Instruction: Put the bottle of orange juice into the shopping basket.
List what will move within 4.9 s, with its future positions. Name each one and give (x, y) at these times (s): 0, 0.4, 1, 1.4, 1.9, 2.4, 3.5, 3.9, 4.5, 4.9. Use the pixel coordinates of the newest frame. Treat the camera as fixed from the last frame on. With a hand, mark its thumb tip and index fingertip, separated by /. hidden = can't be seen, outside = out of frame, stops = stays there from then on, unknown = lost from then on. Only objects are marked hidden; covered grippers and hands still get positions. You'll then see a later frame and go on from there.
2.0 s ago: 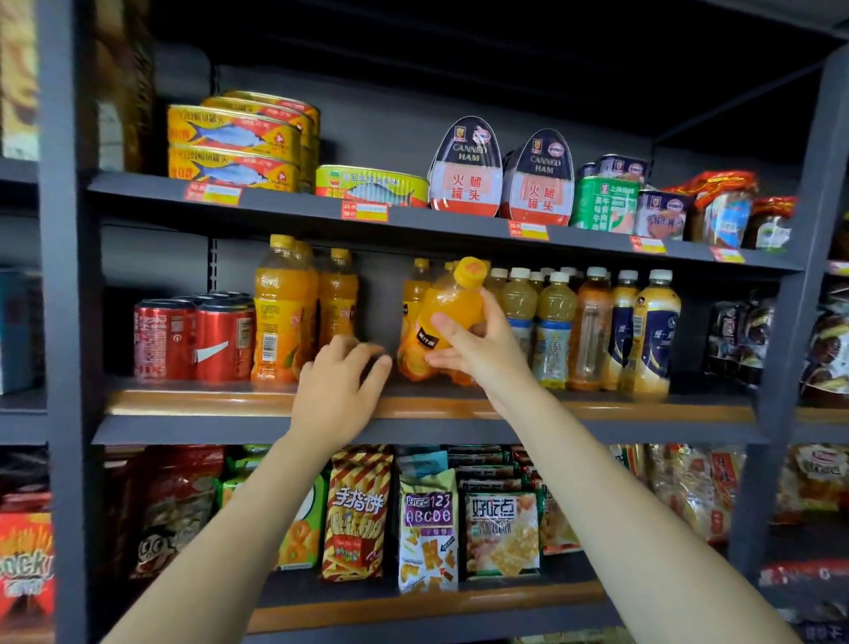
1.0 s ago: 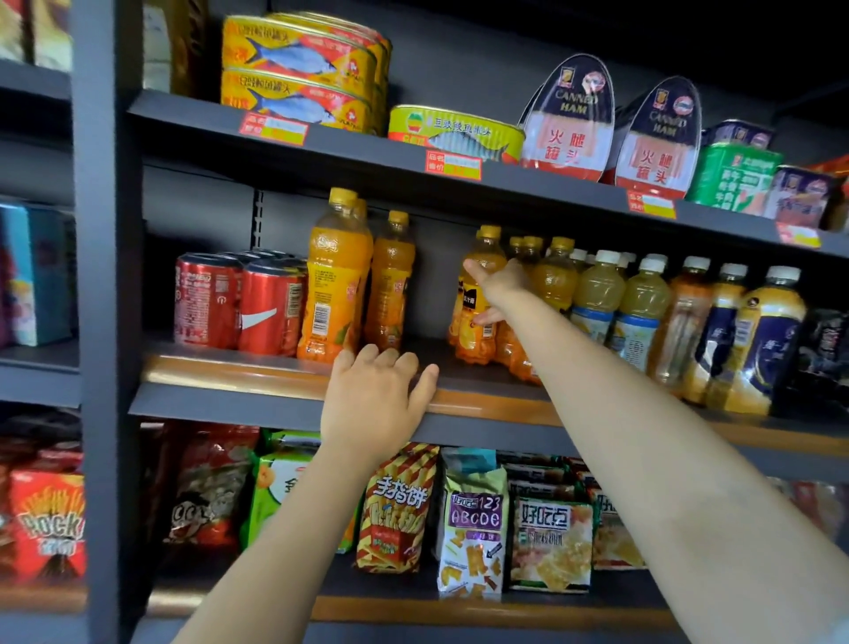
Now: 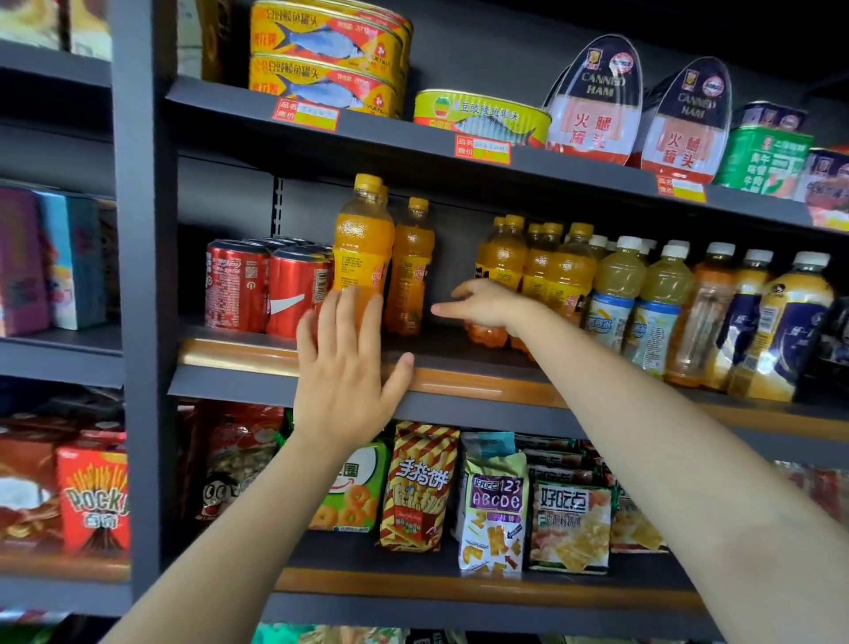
orange juice bottle with yellow cap: (410, 267) (410, 267) (442, 272) (489, 289) (538, 539) outside outside outside outside outside
left hand: (401, 348)/(367, 301) (404, 350)/(354, 293) (403, 349)/(354, 295) (446, 336)/(428, 303) (532, 543)/(527, 537) (693, 630)/outside outside outside outside/(830, 628) outside/(819, 629)
right hand: (432, 304)/(454, 290) (387, 291)/(411, 285) (427, 292)/(441, 269) (480, 314)/(491, 298) (535, 572)/(531, 558) outside outside outside outside outside

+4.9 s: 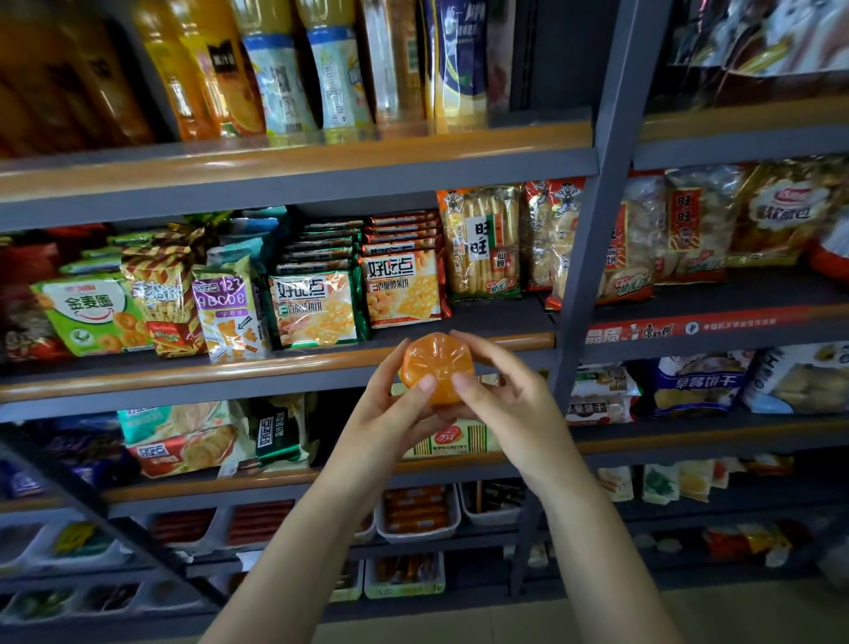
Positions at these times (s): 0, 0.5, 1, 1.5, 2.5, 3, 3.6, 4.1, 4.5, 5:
orange juice bottle with yellow cap: (436, 368) (430, 389) (437, 428) (455, 377) (398, 300) (232, 55) (210, 61) (193, 60) stops
left hand: (439, 377)/(423, 344) (443, 415)/(419, 362) (435, 394)/(445, 391) (455, 397)/(446, 338) (367, 241)/(391, 234) (83, 136)/(121, 145) (14, 148)/(40, 180) (4, 149)/(40, 182) outside outside
right hand: (453, 375)/(449, 339) (451, 415)/(458, 387) (453, 418)/(444, 394) (489, 387)/(465, 341) (371, 286)/(387, 248) (80, 45)/outside (49, 3)/outside (81, 112)/(117, 102) (41, 108)/(88, 100) (53, 102)/(114, 72)

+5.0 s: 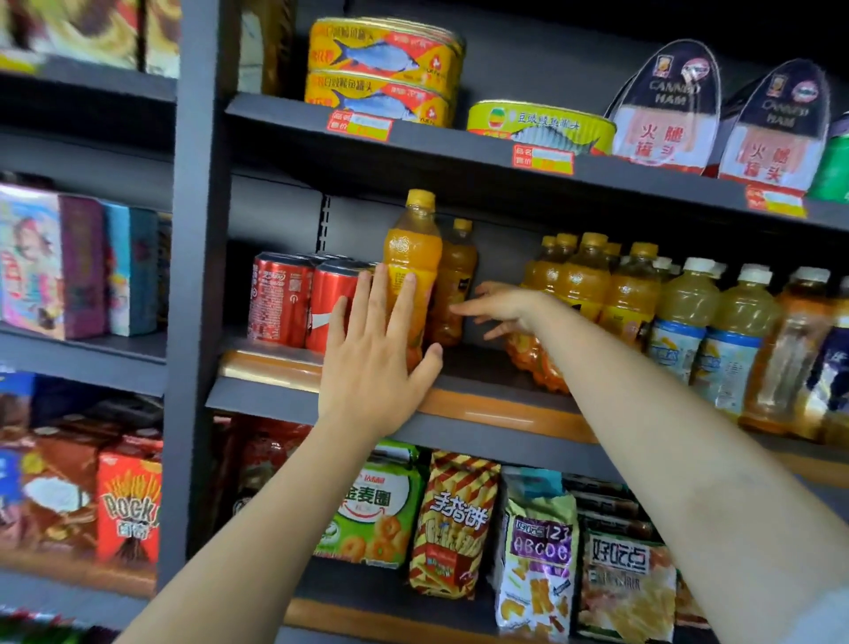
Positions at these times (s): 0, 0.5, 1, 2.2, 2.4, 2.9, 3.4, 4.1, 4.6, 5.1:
orange juice bottle with yellow cap: (454, 281) (447, 280) (460, 287) (449, 456) (433, 541) outside outside outside outside outside
left hand: (434, 341)/(405, 272) (431, 336)/(405, 267) (431, 336)/(403, 267) (470, 534)/(443, 480) (417, 603)/(446, 570) outside outside outside/(385, 634) outside/(403, 606) outside
right hand: (445, 307)/(472, 289) (437, 289)/(450, 295) (440, 300)/(454, 298) (437, 472)/(426, 453) (472, 563)/(431, 533) outside outside outside outside/(447, 609) outside

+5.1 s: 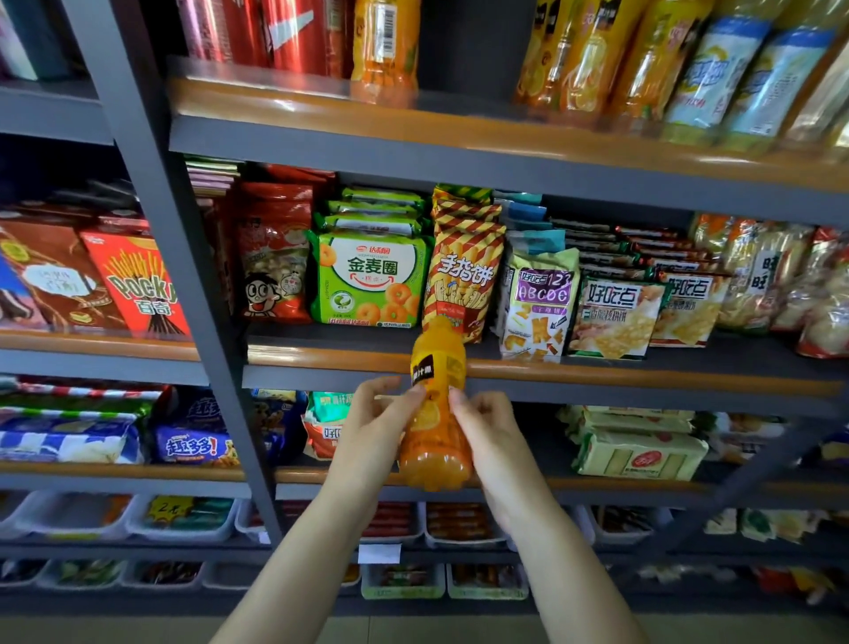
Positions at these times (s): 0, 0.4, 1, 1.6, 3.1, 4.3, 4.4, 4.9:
orange juice bottle with yellow cap: (435, 404) (424, 424) (460, 342) (472, 328) (601, 34) outside outside (726, 6)
left hand: (421, 384)/(411, 376) (416, 404)/(422, 401) (448, 357)/(448, 306) (473, 374)/(459, 296) (586, 68)/(589, 70) (640, 37)/(616, 35) (618, 57)/(585, 59) (576, 130)/(529, 139)
right hand: (447, 386)/(452, 405) (423, 432)/(427, 411) (489, 361)/(470, 317) (481, 340)/(475, 300) outside outside outside outside

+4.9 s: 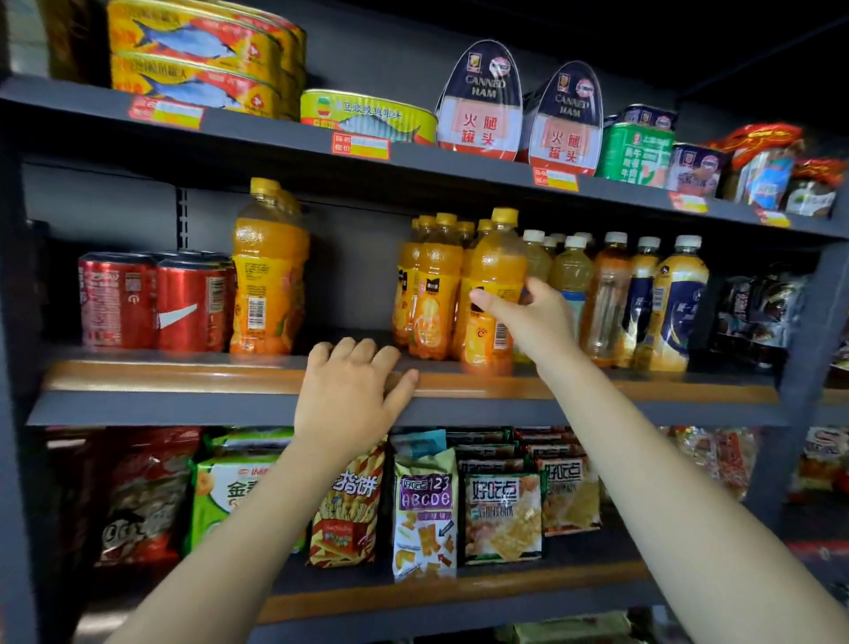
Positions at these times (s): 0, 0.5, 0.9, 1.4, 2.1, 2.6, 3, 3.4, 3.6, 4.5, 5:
orange juice bottle with yellow cap: (265, 271) (265, 271) (265, 271) (264, 270) (268, 388) (427, 628) outside outside outside outside outside
left hand: (410, 371)/(383, 372) (407, 368)/(386, 367) (256, 366)/(241, 353) (233, 369)/(220, 355) (246, 405)/(252, 394) (403, 632)/(400, 615) outside outside outside outside outside
right hand: (473, 287)/(491, 286) (487, 293)/(524, 280) (343, 315)/(342, 327) (232, 299)/(257, 296) (258, 419)/(272, 409) (465, 624)/(428, 624) outside outside outside outside outside

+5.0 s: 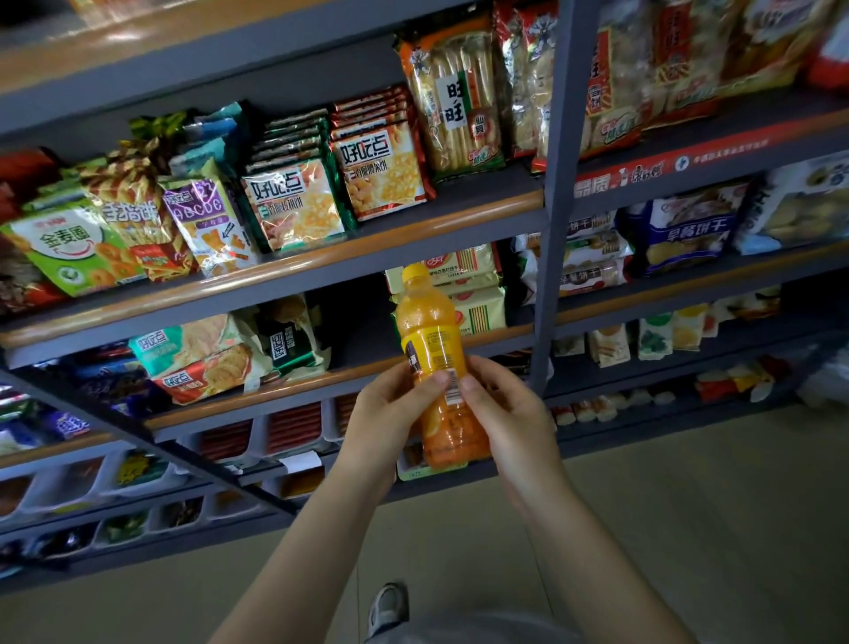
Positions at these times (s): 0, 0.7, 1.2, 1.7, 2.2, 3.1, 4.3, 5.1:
orange juice bottle with yellow cap: (438, 368) (422, 399) (438, 358) (438, 360) (423, 401) (391, 334) outside outside
left hand: (448, 377)/(448, 364) (418, 355)/(430, 363) (419, 353)/(431, 323) (423, 363)/(428, 326) (402, 362)/(430, 372) (408, 355)/(400, 308) outside outside
right hand: (459, 376)/(460, 353) (447, 376)/(426, 389) (461, 357)/(447, 328) (457, 360)/(445, 329) (444, 369)/(428, 348) (418, 302)/(386, 301) outside outside

